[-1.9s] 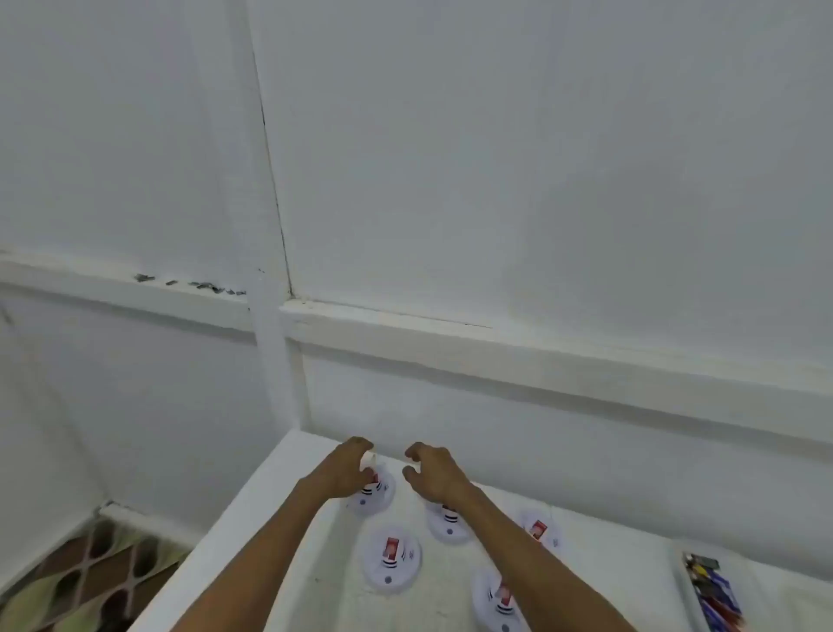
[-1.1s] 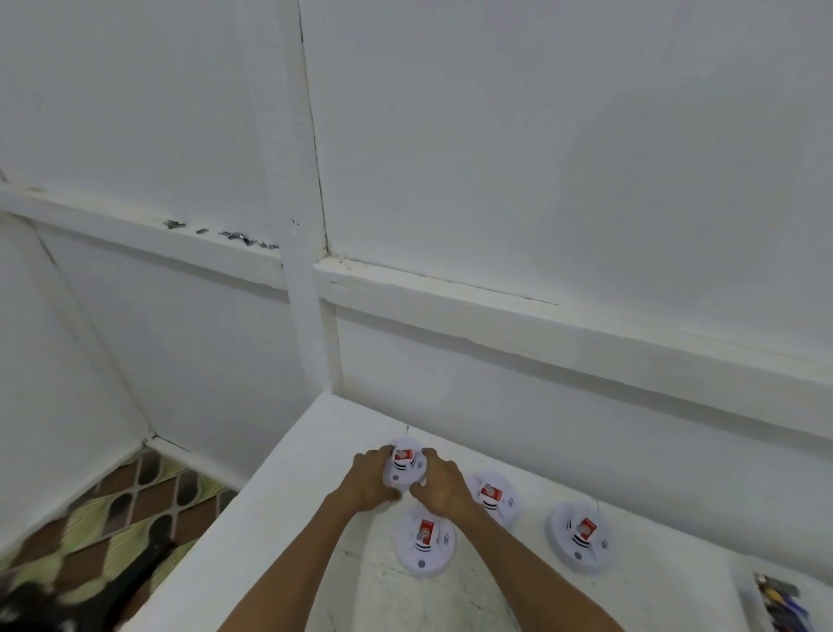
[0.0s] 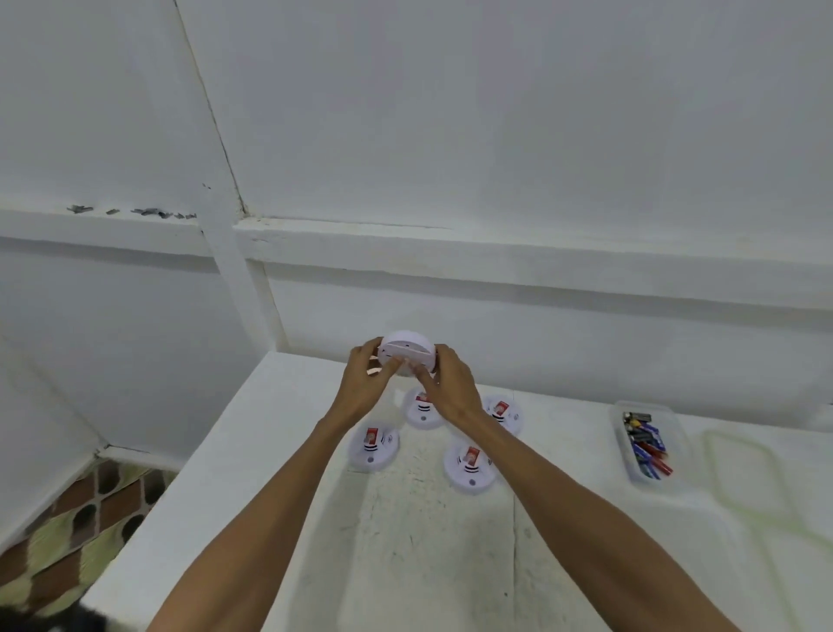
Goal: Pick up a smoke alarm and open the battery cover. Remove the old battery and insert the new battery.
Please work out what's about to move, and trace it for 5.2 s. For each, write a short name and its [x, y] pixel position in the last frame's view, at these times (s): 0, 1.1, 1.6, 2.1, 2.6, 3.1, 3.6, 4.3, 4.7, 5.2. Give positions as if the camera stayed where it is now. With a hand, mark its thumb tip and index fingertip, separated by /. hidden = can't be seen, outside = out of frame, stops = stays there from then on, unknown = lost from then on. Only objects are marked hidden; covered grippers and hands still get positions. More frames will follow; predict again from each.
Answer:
white round smoke alarm: [406, 352] [539, 503] [529, 501] [535, 500] [531, 498] [529, 496] [527, 494] [529, 496] stops
white battery cover plate: [406, 357] [540, 502] [533, 501] [539, 499] [536, 497] [534, 495] [533, 493] [547, 496] [589, 515] [593, 519]
left hand: [395, 358]/[390, 343] [525, 477]/[526, 462] [510, 494]/[523, 484] [513, 480]/[526, 474] [513, 486]/[524, 479] [510, 484]/[520, 476] [508, 481]/[520, 474] [505, 476]/[518, 478] [499, 475]/[513, 473] [518, 502]/[518, 474]
right hand: [413, 361]/[425, 357] [541, 499]/[570, 486] [518, 508]/[552, 481] [524, 507]/[558, 489] [520, 501]/[554, 479] [519, 501]/[547, 481] [515, 504]/[544, 478] [531, 504]/[566, 482] [576, 519]/[608, 512] [541, 483]/[550, 472]

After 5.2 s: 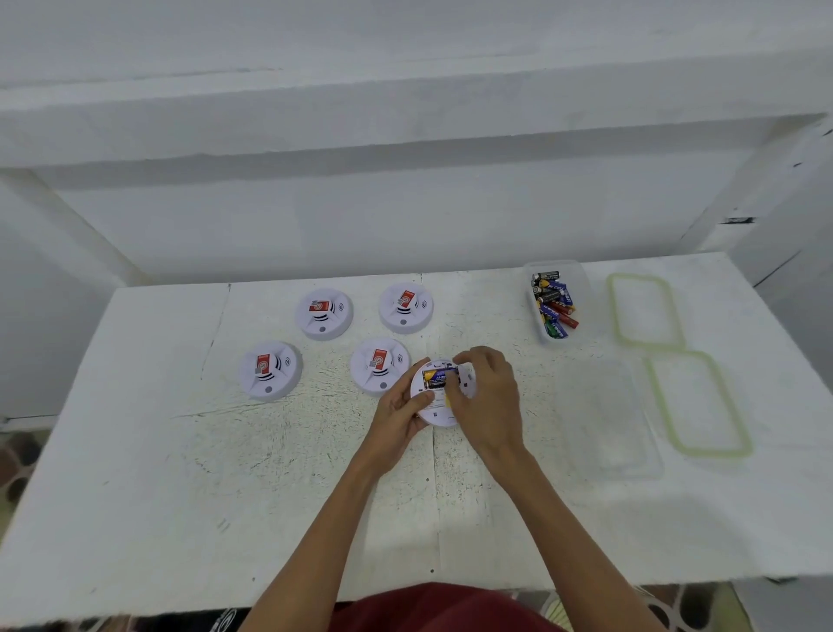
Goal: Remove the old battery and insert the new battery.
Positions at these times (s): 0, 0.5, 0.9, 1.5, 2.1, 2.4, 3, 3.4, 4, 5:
white round smoke alarm: [440, 392] [436, 394] [428, 393] [437, 397] [468, 392] stops
blue and yellow AA battery: [437, 373] [440, 375] [437, 375] [432, 375] [479, 357] [568, 356] [577, 387] [566, 376] [564, 369] [569, 369]
black AA battery: [436, 383] [436, 383] [436, 383] [436, 383] [436, 383] [436, 383] [436, 383] [436, 383] [436, 383] [475, 392]
clear shallow plastic container: [609, 418] [609, 418] [609, 418] [609, 418] [609, 418] [609, 418] [611, 412] [605, 401] [597, 397] [596, 399]
left hand: [431, 394]/[430, 366] [429, 394]/[430, 362] [429, 394]/[427, 362] [433, 392]/[434, 362] [459, 390]/[455, 359] [454, 390]/[451, 360] [453, 393]/[451, 363] stops
right hand: [449, 373]/[458, 360] [431, 374]/[437, 372] [423, 370]/[433, 360] [435, 375]/[430, 364] [482, 362]/[476, 349] [565, 362]/[560, 347] [582, 391]/[578, 379] [569, 376]/[573, 375] [569, 368]/[572, 366] [467, 386]/[474, 375]

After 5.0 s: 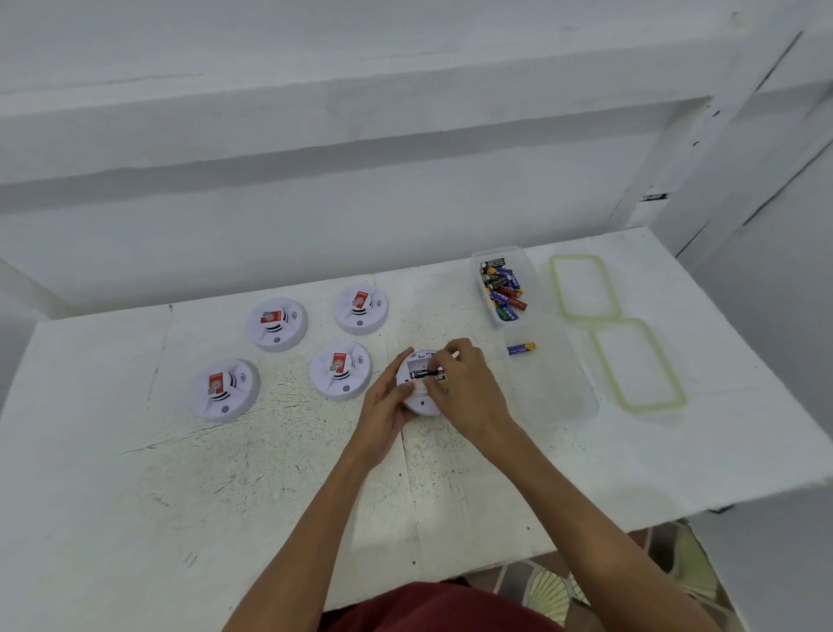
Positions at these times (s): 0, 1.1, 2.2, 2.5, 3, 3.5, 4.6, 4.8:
black AA battery: [424, 373] [429, 371] [420, 373] [418, 371] [532, 352] [524, 367] [519, 357] [519, 356]
right hand: [428, 377]/[434, 366] [421, 363]/[447, 357] [440, 354]/[443, 368] [436, 352]/[445, 349] [551, 351]/[548, 339] [545, 357]/[545, 366] [529, 366]/[525, 358] [530, 363]/[525, 358]

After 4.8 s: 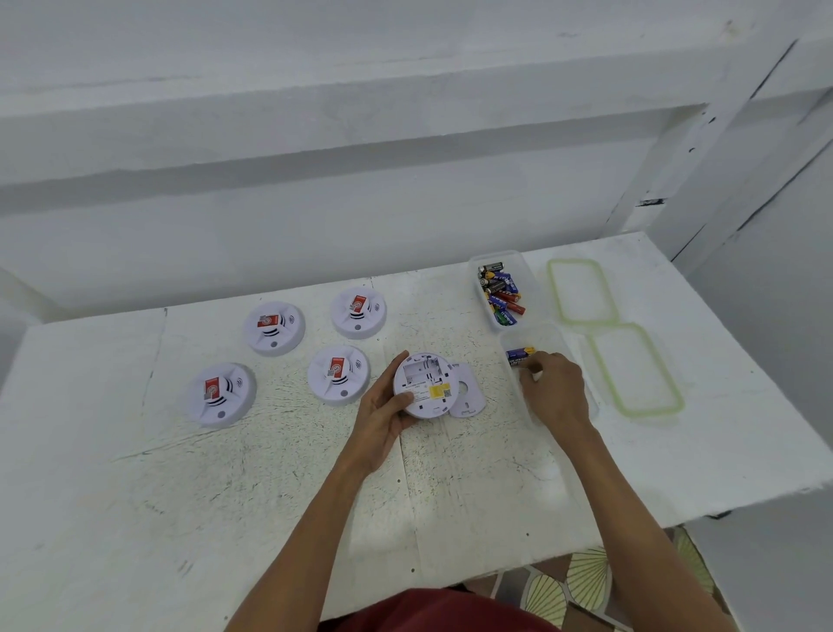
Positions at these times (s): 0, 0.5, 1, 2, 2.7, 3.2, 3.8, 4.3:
blue and yellow AA battery: hidden hidden hidden [516, 280] [461, 309] [433, 360] [420, 374] [423, 372]
right hand: [529, 368]/[524, 363] [529, 306]/[525, 304] [509, 311]/[511, 307] [509, 275]/[511, 272] [463, 301]/[461, 309] [422, 366]/[434, 355] [434, 361]/[425, 352] [418, 414]/[418, 360]

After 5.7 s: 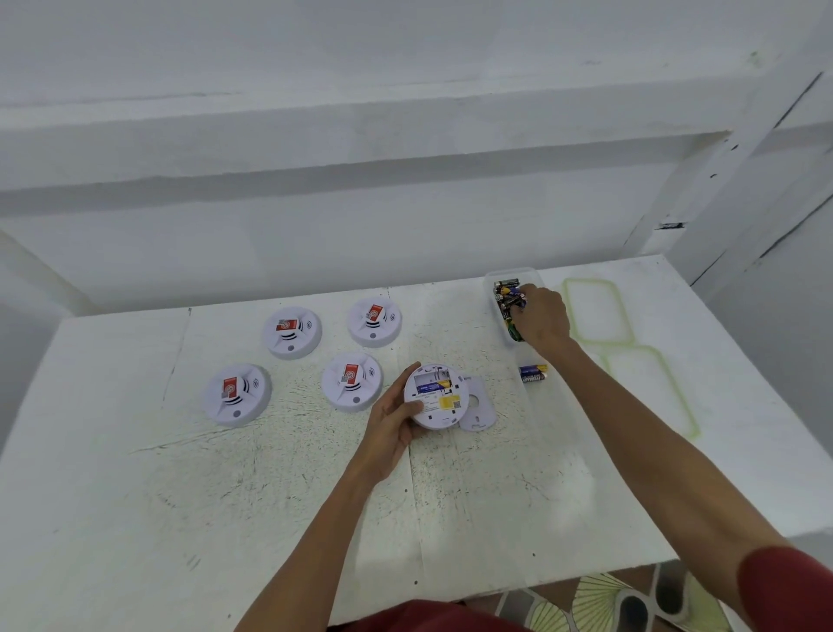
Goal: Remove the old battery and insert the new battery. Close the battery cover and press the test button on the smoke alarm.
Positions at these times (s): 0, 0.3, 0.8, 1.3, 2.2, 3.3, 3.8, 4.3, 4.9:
black and yellow AA battery: hidden hidden [509, 289] [465, 318] [436, 376] [425, 374] stops
right hand: [518, 305]/[524, 294] [504, 306]/[520, 303] [504, 291]/[511, 290] [454, 322]/[448, 306] [416, 379]/[415, 362] [469, 366]/[454, 360] [453, 415]/[474, 382] [452, 423]/[474, 391] [470, 424]/[496, 395]

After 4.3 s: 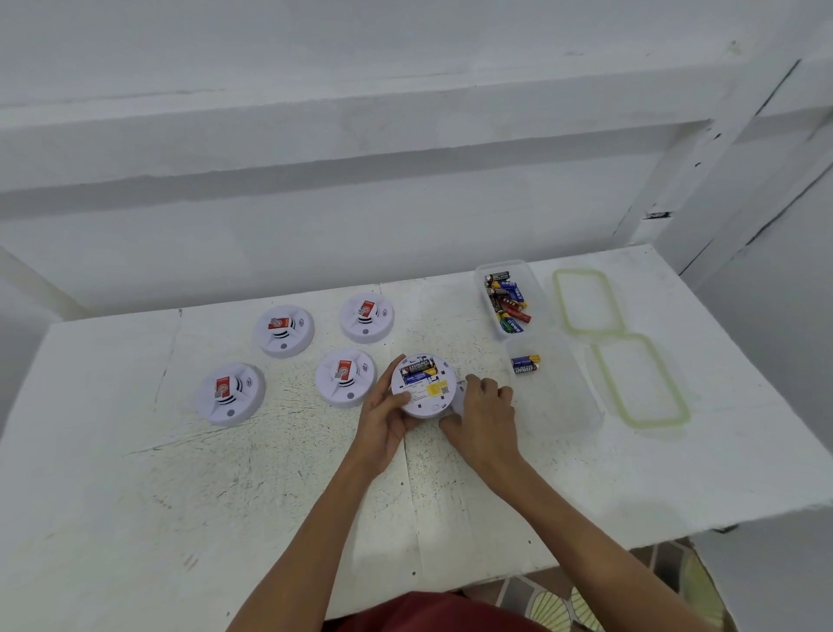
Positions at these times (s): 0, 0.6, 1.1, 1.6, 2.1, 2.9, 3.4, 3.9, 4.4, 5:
white battery cover plate: [462, 395] [473, 403] [458, 392] [422, 380] [416, 384] [419, 385] stops
left hand: [414, 398]/[408, 365] [413, 396]/[405, 363] [413, 395]/[405, 362] [404, 391]/[403, 361] [405, 385]/[403, 361] [404, 383]/[403, 361] [405, 381]/[404, 362] [403, 379]/[402, 366] [404, 379]/[401, 367] [396, 373]/[403, 365]
right hand: [446, 416]/[467, 383] [463, 416]/[488, 386] [440, 401]/[468, 365] [419, 402]/[433, 366] [409, 403]/[427, 366] [410, 401]/[433, 367] [419, 403]/[436, 362] [419, 421]/[449, 380] stops

